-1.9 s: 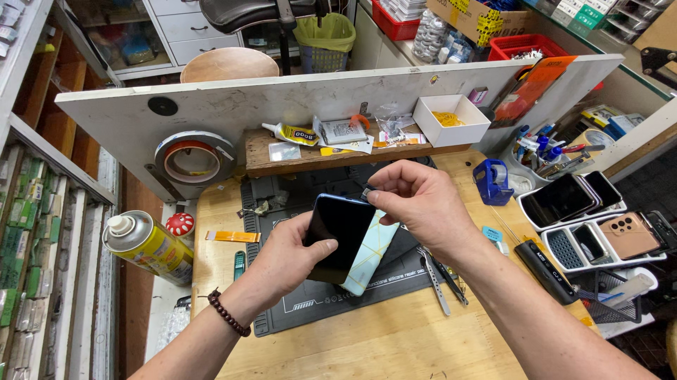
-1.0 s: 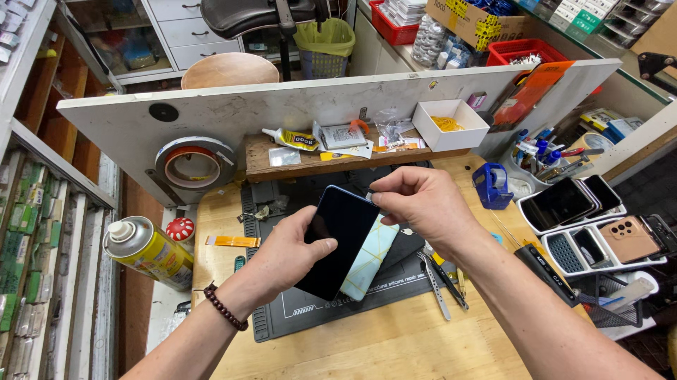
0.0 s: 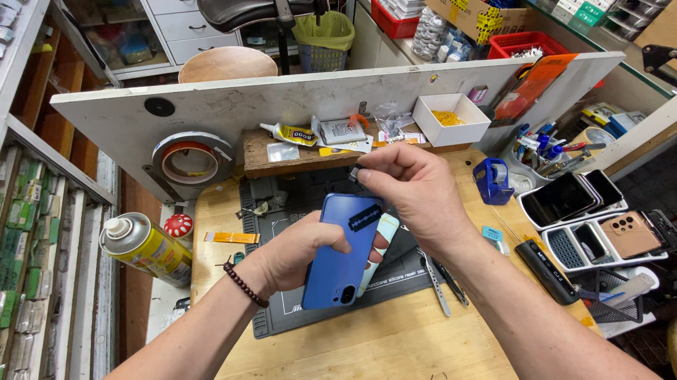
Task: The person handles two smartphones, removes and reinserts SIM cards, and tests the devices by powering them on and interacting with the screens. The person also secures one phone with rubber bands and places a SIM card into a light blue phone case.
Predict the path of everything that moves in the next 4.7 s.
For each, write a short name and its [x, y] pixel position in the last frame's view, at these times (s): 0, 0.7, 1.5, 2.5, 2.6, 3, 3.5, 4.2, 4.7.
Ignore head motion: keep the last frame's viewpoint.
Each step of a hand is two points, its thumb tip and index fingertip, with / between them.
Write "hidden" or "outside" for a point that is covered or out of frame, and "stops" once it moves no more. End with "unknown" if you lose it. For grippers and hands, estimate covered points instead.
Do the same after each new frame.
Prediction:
blue smartphone with ink-painting wallpaper: [342, 251] [340, 257] [335, 251] [366, 235] [364, 229] [355, 241] [335, 227] [354, 216] [353, 217]
small SIM card tray: [355, 173] [346, 191] hidden hidden hidden hidden hidden hidden hidden
dark razor blade: [365, 218] [368, 227] [359, 217] hidden hidden hidden [425, 221] hidden hidden
left hand: [344, 248]/[378, 233] [350, 249]/[380, 237] [345, 232]/[374, 224] [364, 273]/[364, 193] [353, 241]/[320, 179] [338, 213]/[347, 206] [317, 200]/[330, 199] [309, 180]/[345, 180] [311, 176]/[344, 177]
right hand: [364, 176]/[362, 164] [354, 190]/[350, 180] [353, 197]/[343, 180] [390, 224]/[377, 219] [402, 226]/[391, 219] [383, 240]/[376, 218] [434, 215]/[427, 211] [378, 224]/[374, 194] [379, 229]/[376, 198]

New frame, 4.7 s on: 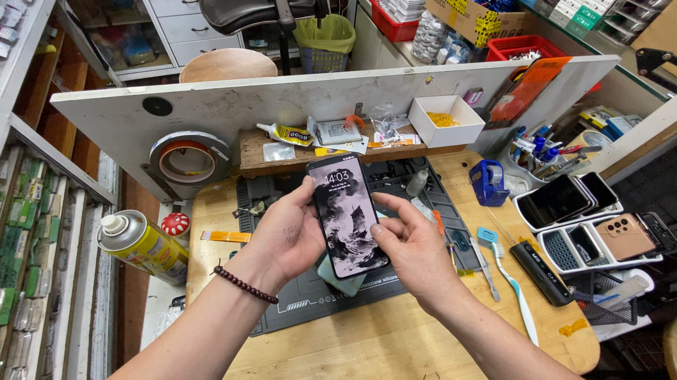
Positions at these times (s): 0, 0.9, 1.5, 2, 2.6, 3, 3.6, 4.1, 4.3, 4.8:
blue smartphone with ink-painting wallpaper: [348, 216] [340, 217] [340, 224] [339, 225] [340, 227] [341, 227] [339, 228] stops
left hand: [307, 176]/[339, 177] [308, 176]/[337, 180] [309, 181]/[337, 184] [305, 182]/[332, 184] [307, 183]/[336, 186] [308, 184]/[336, 187] [306, 186]/[336, 189] [305, 188]/[333, 191] stops
right hand: [373, 229]/[371, 198] [376, 229]/[355, 226] [369, 239]/[350, 243] [369, 239]/[350, 244] [368, 241]/[350, 245] [368, 243]/[349, 249] [366, 242]/[349, 253] [366, 244]/[349, 257] [366, 243]/[350, 257] [364, 244]/[362, 211]

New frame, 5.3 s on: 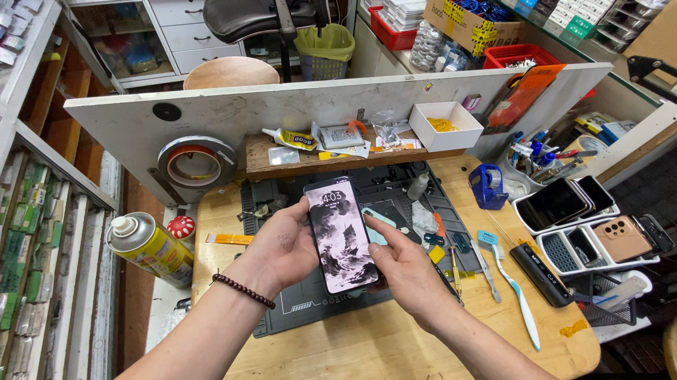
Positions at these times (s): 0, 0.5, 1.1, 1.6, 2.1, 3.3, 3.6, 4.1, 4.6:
blue smartphone with ink-painting wallpaper: [342, 234] [340, 239] [274, 237] [282, 206] [281, 212] stops
light blue phone wrapped in rubber bands: [376, 230] [376, 230] [376, 230] [376, 230] [370, 243] [405, 229] [383, 242] [384, 238] [390, 229]
left hand: [308, 195]/[332, 196] [308, 200]/[331, 203] [300, 230]/[269, 212] [305, 214]/[270, 184] [361, 240]/[335, 230] [390, 212]/[388, 211] [377, 198]/[381, 191] [368, 203]/[381, 186] [362, 197]/[383, 182]
right hand: [371, 247]/[364, 220] [368, 248]/[352, 244] [372, 261]/[362, 259] [397, 267]/[388, 265] [406, 267]/[399, 265] [414, 213]/[395, 202] [402, 215]/[384, 203] [404, 190]/[383, 192] [397, 215]/[373, 206]

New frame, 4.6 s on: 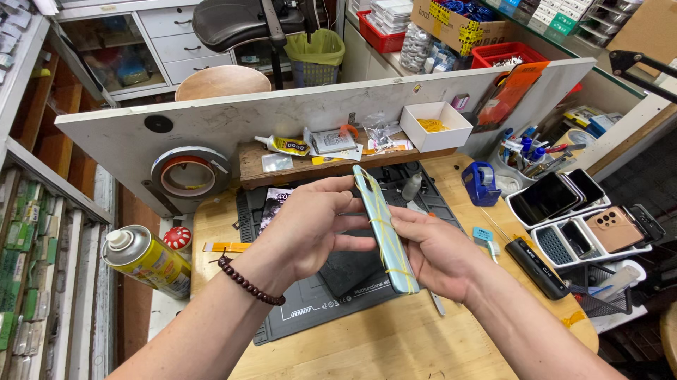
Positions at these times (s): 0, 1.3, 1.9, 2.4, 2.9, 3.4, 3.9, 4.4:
light blue phone wrapped in rubber bands: [384, 230] [349, 228] [325, 231] [367, 246] [363, 255] [363, 256] [362, 255] [367, 251]
crumpled white wipe: [418, 217] [418, 217] [418, 217] [418, 217] [418, 217] [418, 217] [428, 220] [439, 210]
left hand: [357, 200]/[376, 184] [338, 220]/[350, 214] [346, 218]/[338, 218] [368, 282]/[357, 225] [368, 291]/[347, 228] [372, 295]/[346, 234] [369, 294]/[345, 236] [381, 257]/[356, 214]
right hand: [392, 215]/[368, 207] [363, 261]/[361, 245] [355, 283]/[353, 271] [419, 274]/[418, 272] [434, 246]/[435, 244] [418, 235]/[417, 233] [438, 224]/[439, 226] [465, 212]/[462, 212]

